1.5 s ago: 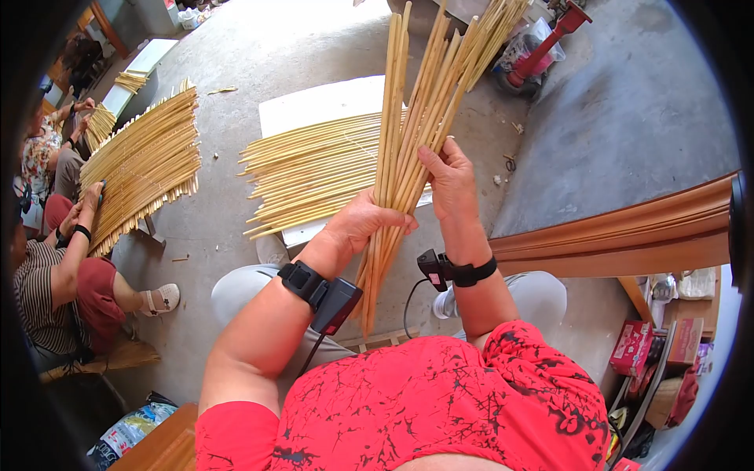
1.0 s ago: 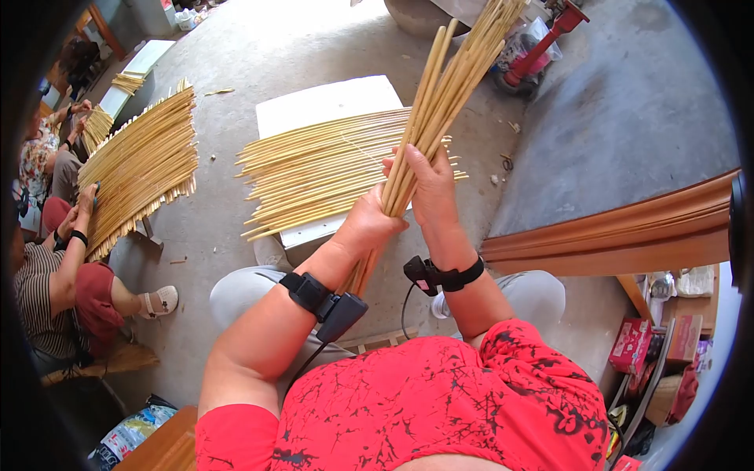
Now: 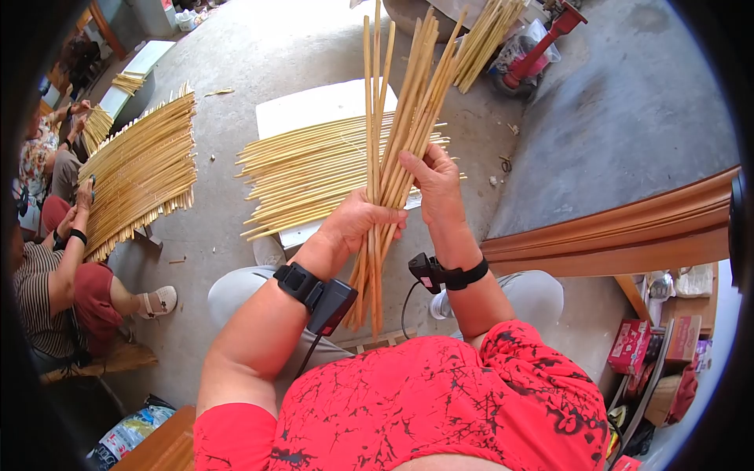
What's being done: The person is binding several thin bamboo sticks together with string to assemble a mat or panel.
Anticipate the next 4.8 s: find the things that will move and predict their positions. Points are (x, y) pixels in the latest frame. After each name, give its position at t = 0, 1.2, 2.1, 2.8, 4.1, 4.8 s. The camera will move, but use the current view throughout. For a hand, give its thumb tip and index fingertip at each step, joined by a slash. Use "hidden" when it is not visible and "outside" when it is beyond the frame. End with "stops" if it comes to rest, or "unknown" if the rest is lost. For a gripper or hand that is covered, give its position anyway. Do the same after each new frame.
bundle of thin bamboo sticks: (394, 167) (416, 156) (387, 166) (393, 157) (398, 163) (390, 158)
thin bamboo stick: hidden hidden hidden hidden (419, 133) (296, 98)
thin bamboo stick: hidden hidden hidden hidden (449, 128) (328, 109)
left hand: (406, 210)/(403, 197) (397, 214)/(391, 185) (400, 212)/(396, 197) (400, 217)/(398, 197) (386, 204)/(382, 197) (361, 216)/(358, 202)
right hand: (407, 150)/(407, 139) (385, 155)/(406, 140) (400, 152)/(411, 147) (398, 153)/(403, 151) (429, 116)/(433, 114) (327, 110)/(326, 107)

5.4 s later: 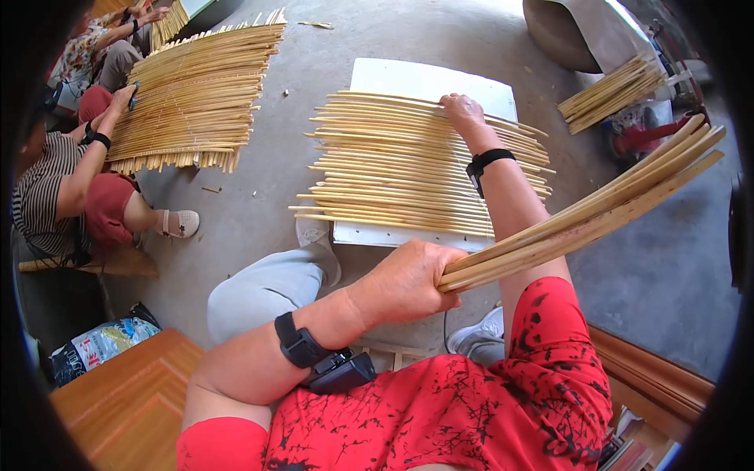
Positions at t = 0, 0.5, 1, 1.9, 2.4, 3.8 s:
bundle of thin bamboo sticks: (524, 250) (534, 262) (537, 264) (534, 260) (437, 153) (463, 218)
thin bamboo stick: (443, 107) (456, 106) (455, 105) (463, 112) (463, 112) hidden
thin bamboo stick: (443, 104) (435, 105) (436, 106) (443, 101) (523, 118) (503, 230)
left hand: (455, 299)/(462, 281) (461, 305)/(461, 289) (459, 308)/(463, 292) (456, 307)/(460, 288) (460, 225)/(456, 216) (481, 264)/(486, 245)
right hand: (450, 102)/(441, 101) (435, 104)/(429, 101) (436, 106)/(431, 104) (446, 101)/(442, 97) (518, 94)/(520, 95) (498, 256)/(501, 216)

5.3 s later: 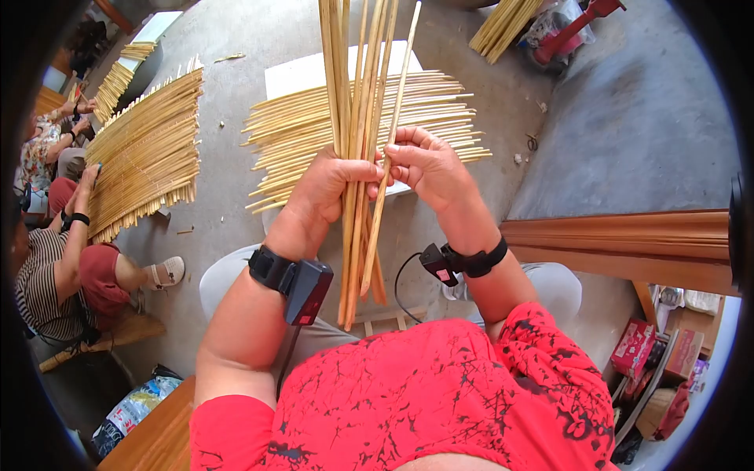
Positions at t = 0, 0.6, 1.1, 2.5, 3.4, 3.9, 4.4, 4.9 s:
bundle of thin bamboo sticks: (358, 135) (355, 133) (449, 145) (445, 142) (328, 118) (438, 149) (494, 137) (506, 148)
thin bamboo stick: (392, 137) (408, 134) (360, 63) (344, 83) hidden hidden hidden hidden
left hand: (381, 166)/(381, 153) (380, 171)/(378, 157) (389, 204)/(398, 191) (383, 204)/(391, 187) (354, 155)/(356, 151) (441, 192)/(446, 178) (458, 207)/(455, 185) (454, 229)/(460, 207)
right hand: (396, 142)/(395, 133) (410, 123)/(408, 126) (400, 57)/(396, 58) (366, 80)/(357, 77) (386, 44)/(371, 51) (440, 74)/(435, 70) (499, 77)/(507, 85) (533, 101)/(523, 103)

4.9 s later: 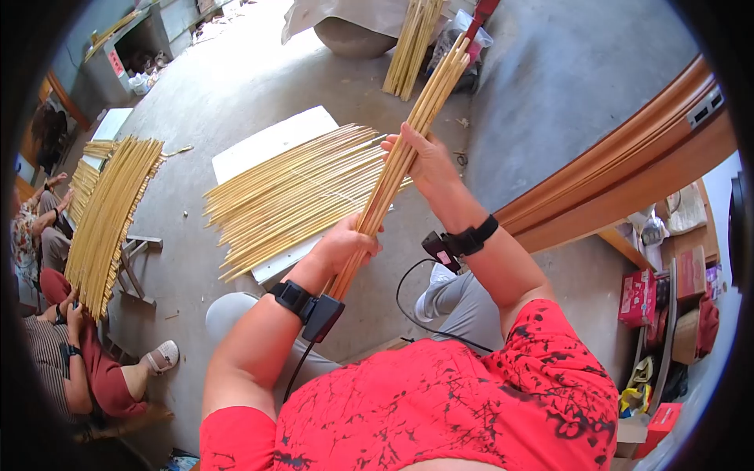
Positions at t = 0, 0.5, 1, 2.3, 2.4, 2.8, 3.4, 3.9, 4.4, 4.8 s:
bundle of thin bamboo sticks: (398, 167) (417, 175) (408, 188) (393, 189) (393, 189) (370, 162) (391, 178) (393, 182) (389, 170) (328, 170)
left hand: (378, 245)/(379, 227) (389, 258)/(386, 243) (395, 256)/(388, 235) (399, 247)/(394, 232) (398, 247)/(395, 232) (384, 222)/(377, 214) (395, 242)/(385, 229) (398, 248)/(390, 235) (395, 233)/(393, 225) (356, 185)/(356, 184)
right hand: (405, 122)/(403, 126) (417, 143)/(418, 140) (408, 144)/(412, 137) (382, 157)/(384, 160) (379, 160)/(378, 162) (377, 168)/(372, 156) (378, 181)/(374, 163) (380, 183)/(375, 170) (383, 182)/(381, 167) (359, 237)/(357, 197)

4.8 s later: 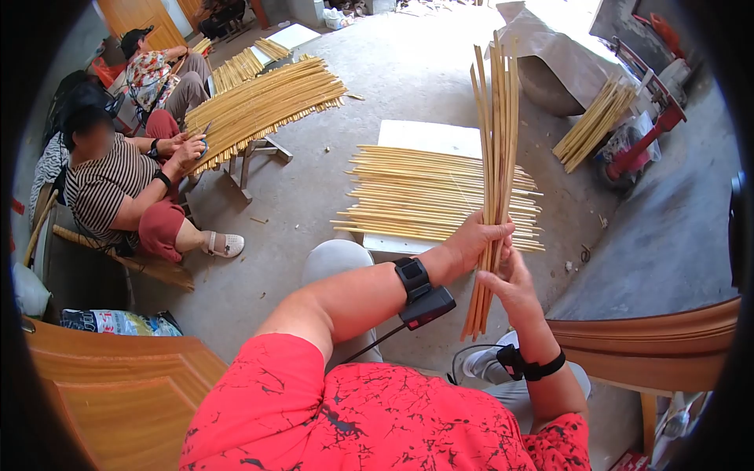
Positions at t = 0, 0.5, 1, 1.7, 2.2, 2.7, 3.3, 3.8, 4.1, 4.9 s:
bundle of thin bamboo sticks: (496, 194) (494, 192) (494, 194) (494, 198) (500, 204) (503, 206) (505, 203) (503, 202) (536, 231) (528, 248)
left hand: (512, 222)/(511, 221) (509, 220)/(507, 220) (508, 220)/(507, 220) (508, 224)/(507, 225) (509, 237)/(505, 234) (511, 241)/(506, 236) (511, 236)/(509, 233) (514, 241)/(514, 238) (513, 284)/(513, 270) (510, 288)/(509, 283)
right hand: (488, 266)/(504, 233) outside outside outside outside outside outside/(546, 464) (521, 250)/(532, 243) (523, 230)/(532, 222) (551, 224)/(547, 219)

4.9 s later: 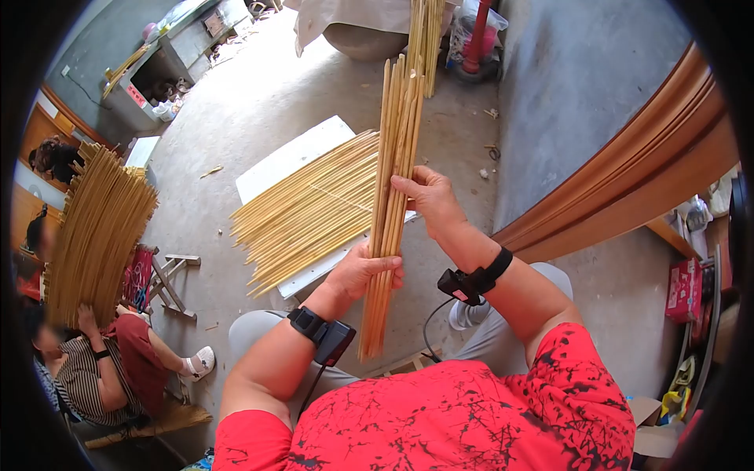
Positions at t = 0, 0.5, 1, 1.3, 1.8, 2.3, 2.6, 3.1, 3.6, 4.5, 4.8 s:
bundle of thin bamboo sticks: (390, 212) (389, 214) (388, 214) (388, 214) (388, 214) (391, 216) (395, 217) (395, 218) (393, 221) (396, 230) (388, 231)
thin bamboo stick: hidden hidden hidden hidden hidden hidden hidden hidden hidden (455, 155) (434, 150)
left hand: (399, 258)/(400, 252) (399, 258)/(401, 252) (396, 258)/(399, 254) (395, 260)/(399, 254) (394, 261)/(399, 255) (398, 263)/(401, 256) (400, 266)/(401, 256) (402, 270)/(403, 255) (400, 270)/(402, 256) (382, 282)/(384, 269) (382, 283)/(381, 272)
right hand: (395, 175)/(393, 172) (403, 175)/(396, 172) (405, 173)/(400, 174) (403, 176)/(402, 180) (401, 180)/(404, 185) (426, 153)/(445, 144) (403, 170)/(412, 171) (406, 171)/(408, 175) (405, 171)/(407, 176) (478, 122)/(476, 126) (453, 126)/(452, 127)

